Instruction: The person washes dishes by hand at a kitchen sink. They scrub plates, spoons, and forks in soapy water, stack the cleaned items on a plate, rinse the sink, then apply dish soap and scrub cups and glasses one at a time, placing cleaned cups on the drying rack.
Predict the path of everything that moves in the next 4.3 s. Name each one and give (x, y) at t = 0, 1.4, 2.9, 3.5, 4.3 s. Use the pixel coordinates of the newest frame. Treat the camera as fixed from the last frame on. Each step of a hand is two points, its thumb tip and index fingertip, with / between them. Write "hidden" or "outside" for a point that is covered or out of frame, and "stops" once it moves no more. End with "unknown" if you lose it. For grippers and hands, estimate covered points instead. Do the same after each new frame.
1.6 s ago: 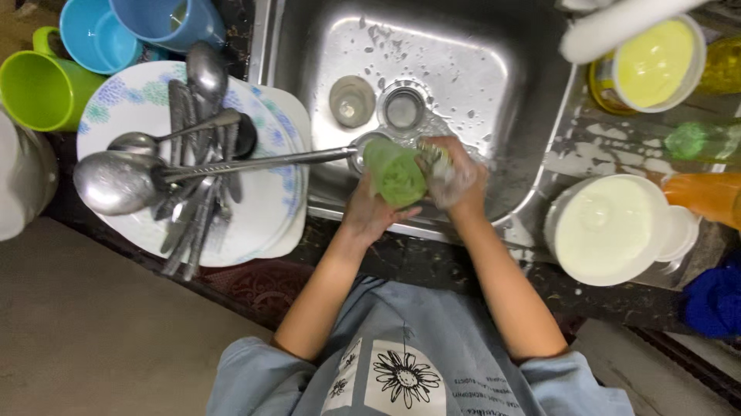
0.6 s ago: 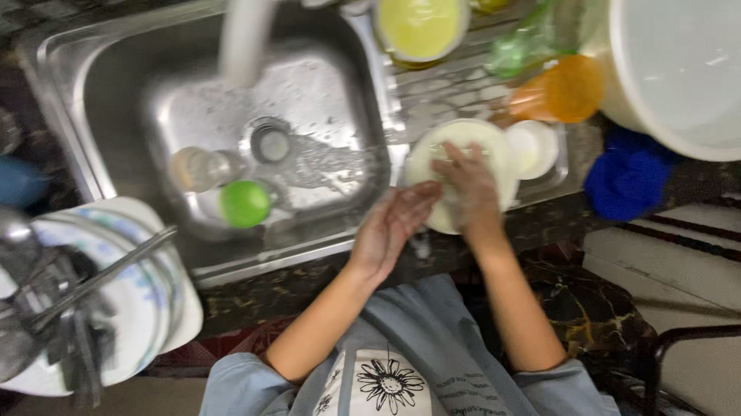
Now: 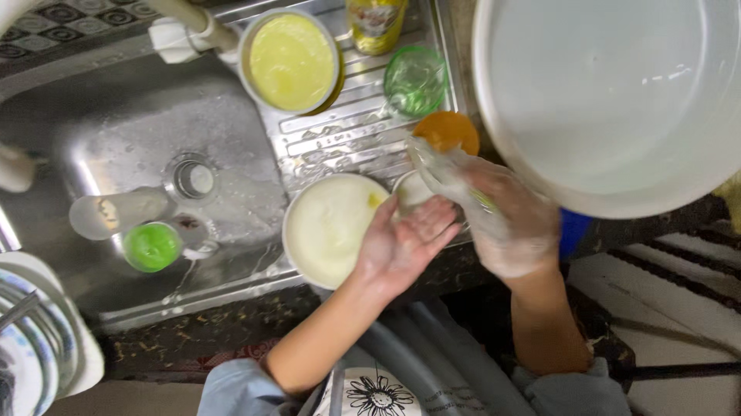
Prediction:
orange plastic tumbler: (446, 135) (326, 243) (328, 196) (295, 215) (333, 235)
mesh scrubbing sponge: (449, 180) hidden hidden (335, 274) (299, 234)
left hand: (394, 199)/(430, 205) (343, 287)/(329, 236) (331, 224)/(320, 181) (285, 261)/(288, 188) (341, 283)/(318, 228)
right hand: (461, 196)/(462, 174) (330, 284)/(310, 240) (315, 209)/(313, 195) (332, 242)/(325, 230) (284, 282)/(293, 220)

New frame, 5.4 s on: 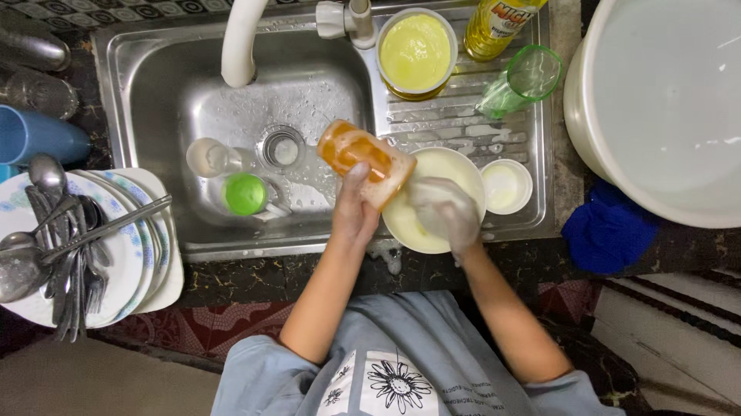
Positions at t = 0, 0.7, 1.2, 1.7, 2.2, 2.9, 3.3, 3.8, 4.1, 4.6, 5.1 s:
orange plastic tumbler: (366, 162) (436, 184) (439, 228) (419, 246) (397, 212) (292, 203) (237, 192) stops
mesh scrubbing sponge: (424, 199) hidden hidden (413, 204) (435, 248) (418, 192) (418, 192) (418, 192) (418, 192) (418, 192) hidden
tall transparent green glass: (521, 81) (521, 81) (521, 81) (521, 81) (521, 81) (521, 81) (521, 81) (521, 81) (521, 81) (513, 109) (443, 165)
left hand: (361, 166)/(366, 142) (441, 201)/(433, 163) (456, 204)/(439, 180) (439, 249)/(425, 201) (395, 213)/(402, 186) (265, 202)/(304, 186) (229, 233)/(274, 218) (289, 167)/(342, 165) (404, 134)/(448, 138) (458, 124)/(481, 120) (416, 126)/(455, 128)
right hand: (425, 202)/(435, 174) (449, 186)/(433, 160) (474, 182)/(430, 176) (407, 231)/(418, 194) (431, 256)/(424, 229) (313, 198)/(297, 180) (253, 200)/(255, 175) (324, 189)/(328, 170) (466, 134)/(501, 97) (484, 118)/(533, 76) (465, 198)/(477, 163)

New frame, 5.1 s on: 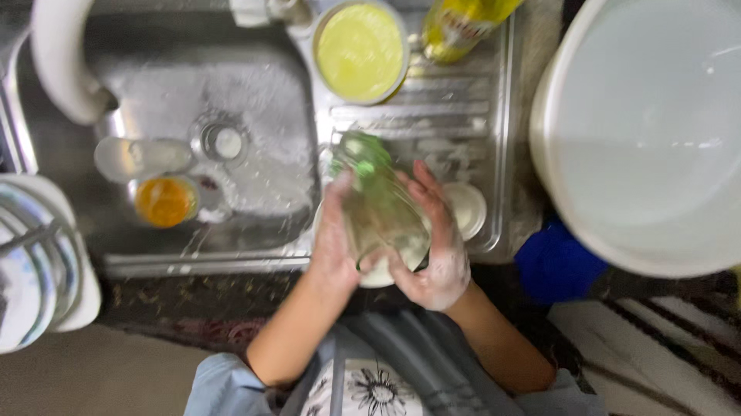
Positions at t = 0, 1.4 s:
tall transparent green glass: (380, 206) (318, 193)
left hand: (344, 168)/(393, 167) (316, 224)/(327, 191)
right hand: (399, 250)/(411, 214) (344, 253)/(357, 218)

